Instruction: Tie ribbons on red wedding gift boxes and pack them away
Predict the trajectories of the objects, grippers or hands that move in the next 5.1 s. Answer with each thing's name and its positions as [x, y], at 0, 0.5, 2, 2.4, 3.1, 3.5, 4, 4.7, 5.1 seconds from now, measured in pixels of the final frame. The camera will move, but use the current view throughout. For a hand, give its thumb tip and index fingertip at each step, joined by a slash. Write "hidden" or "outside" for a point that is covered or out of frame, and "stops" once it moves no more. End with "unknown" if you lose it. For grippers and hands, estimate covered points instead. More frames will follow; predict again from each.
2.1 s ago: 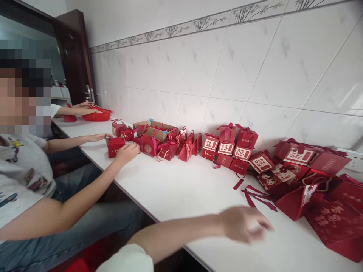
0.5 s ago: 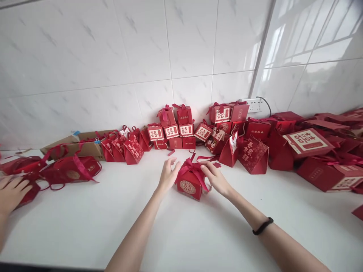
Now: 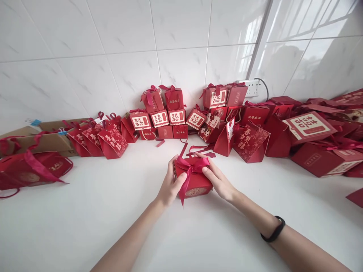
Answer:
red gift box with gold emblem and ribbon bow: [193, 177] [194, 178] [194, 179] [195, 179] [194, 180] [193, 182] [199, 187] [201, 189] [202, 189]
left hand: [186, 172]/[179, 157] [188, 177]/[180, 173] [151, 171]/[145, 177] [184, 169]/[179, 174] [177, 168]/[164, 180] [175, 172]/[161, 183] [184, 178]/[170, 189] [187, 175]/[182, 180] [198, 159]/[197, 162]
right hand: [202, 166]/[195, 154] [204, 168]/[208, 170] [238, 145]/[239, 149] [204, 163]/[205, 162] [212, 164]/[222, 173] [214, 169]/[222, 175] [199, 167]/[200, 176] [198, 169]/[198, 167] [198, 172]/[196, 180]

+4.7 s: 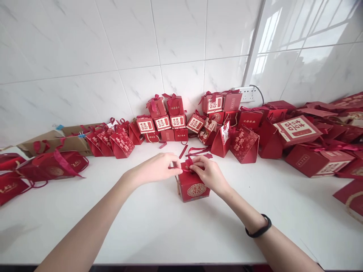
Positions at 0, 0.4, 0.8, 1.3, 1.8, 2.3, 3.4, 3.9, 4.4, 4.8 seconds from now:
left hand: [181, 169]/[178, 173] [191, 157]/[191, 160] [185, 163]/[186, 166] [190, 164]/[193, 169] [191, 161]/[193, 170] [189, 163]/[193, 172] [185, 171]/[183, 173] [185, 172]/[185, 172] [186, 175]/[195, 169] [187, 170]/[194, 172]
right hand: [192, 166]/[192, 163] [192, 168]/[189, 174] [192, 164]/[187, 166] [194, 163]/[198, 166] [197, 165]/[199, 166] [198, 165]/[197, 170] [210, 163]/[210, 170] [184, 159]/[193, 164] [199, 173]/[205, 172] [209, 167]/[206, 171]

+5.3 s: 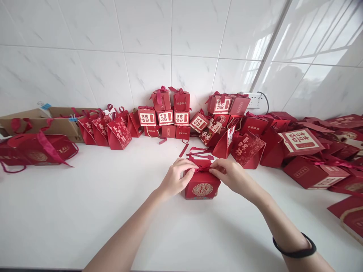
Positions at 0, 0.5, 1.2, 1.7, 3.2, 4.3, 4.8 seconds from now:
red gift box with gold emblem and ribbon bow: [201, 181] [201, 182] [200, 180] [201, 180] [188, 178] [194, 166] [205, 161]
left hand: [194, 169]/[200, 171] [194, 169]/[200, 170] [193, 166]/[187, 172] [191, 165]/[186, 172] [185, 162]/[183, 161] [182, 162]/[182, 165] [185, 180]/[187, 184]
right hand: [211, 168]/[210, 173] [210, 164]/[208, 170] [212, 167]/[217, 168] [214, 168]/[217, 168] [217, 165]/[216, 170] [196, 177]/[211, 150] [211, 176]/[221, 147]

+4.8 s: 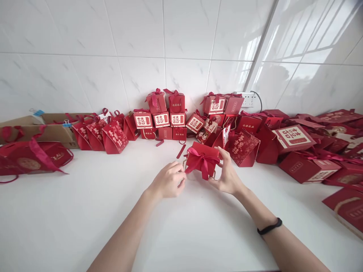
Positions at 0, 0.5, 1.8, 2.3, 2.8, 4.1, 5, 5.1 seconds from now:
red gift box with gold emblem and ribbon bow: [202, 161] [192, 171] [193, 170] [193, 170] [193, 170] [186, 166] [190, 170] [190, 170]
left hand: [183, 181]/[185, 185] [194, 173]/[181, 150] [184, 165]/[178, 168] [182, 164]/[181, 166] [176, 159]/[173, 152] [187, 163]/[175, 157] [192, 168]/[180, 158] [192, 168]/[180, 158]
right hand: [209, 176]/[216, 147] [205, 187]/[203, 154] [195, 170]/[201, 153] [195, 170]/[202, 153] [195, 170]/[202, 153] [198, 181]/[207, 191] [203, 167]/[208, 175] [203, 168]/[208, 174]

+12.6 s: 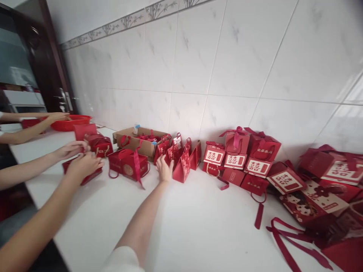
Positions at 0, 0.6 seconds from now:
right hand: [155, 175]/[155, 173] outside/[197, 266]

